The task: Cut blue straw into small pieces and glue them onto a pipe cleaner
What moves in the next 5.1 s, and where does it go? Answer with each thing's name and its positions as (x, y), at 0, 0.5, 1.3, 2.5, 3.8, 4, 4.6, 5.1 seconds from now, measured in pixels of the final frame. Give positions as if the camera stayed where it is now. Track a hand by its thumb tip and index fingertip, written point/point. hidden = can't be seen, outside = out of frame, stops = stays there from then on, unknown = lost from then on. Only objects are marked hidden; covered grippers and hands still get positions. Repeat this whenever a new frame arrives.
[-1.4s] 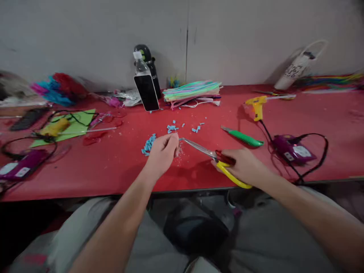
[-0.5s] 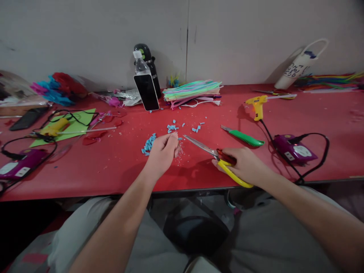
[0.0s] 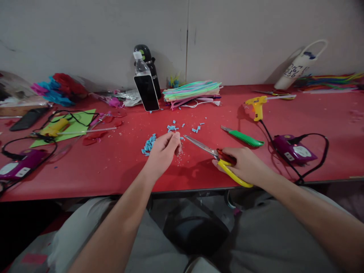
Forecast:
scissors with yellow and red handles: (219, 158) (219, 159) (218, 159) (219, 156) (231, 142) (231, 144) (218, 154) (216, 158)
small blue straw piece: hidden hidden hidden hidden hidden (192, 128) (177, 145) (177, 152)
left hand: (180, 135)/(180, 150) (180, 134)/(180, 147) (181, 135)/(182, 147) (150, 133)/(144, 141) (191, 131)/(192, 131) (188, 127)/(187, 128) (175, 147)/(175, 150) (175, 150)/(176, 160)
right hand: (216, 164)/(231, 164) (215, 165)/(230, 166) (215, 164)/(229, 168) (217, 161)/(232, 165) (233, 148)/(241, 150) (231, 149)/(238, 151) (215, 162)/(227, 160) (215, 167)/(225, 162)

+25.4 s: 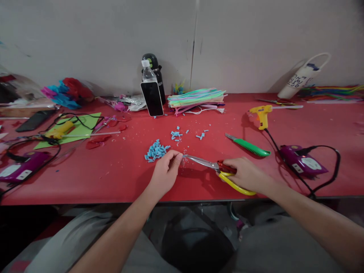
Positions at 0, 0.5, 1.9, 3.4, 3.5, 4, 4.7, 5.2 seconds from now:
scissors with yellow and red handles: (220, 168) (220, 168) (224, 166) (237, 163) (231, 165) (223, 168) (221, 167) (220, 170)
small blue straw piece: hidden hidden hidden (188, 145) (182, 152) stops
left hand: (182, 156)/(182, 163) (182, 155)/(182, 163) (162, 152)/(164, 151) (185, 146)/(186, 147) (181, 154)/(182, 154) (182, 154)/(183, 161) stops
right hand: (222, 173)/(227, 175) (223, 174)/(229, 175) (225, 171)/(235, 174) (237, 171)/(245, 169) (230, 177)/(241, 172) (219, 179)/(232, 175) (218, 179)/(235, 175) (217, 180)/(233, 178)

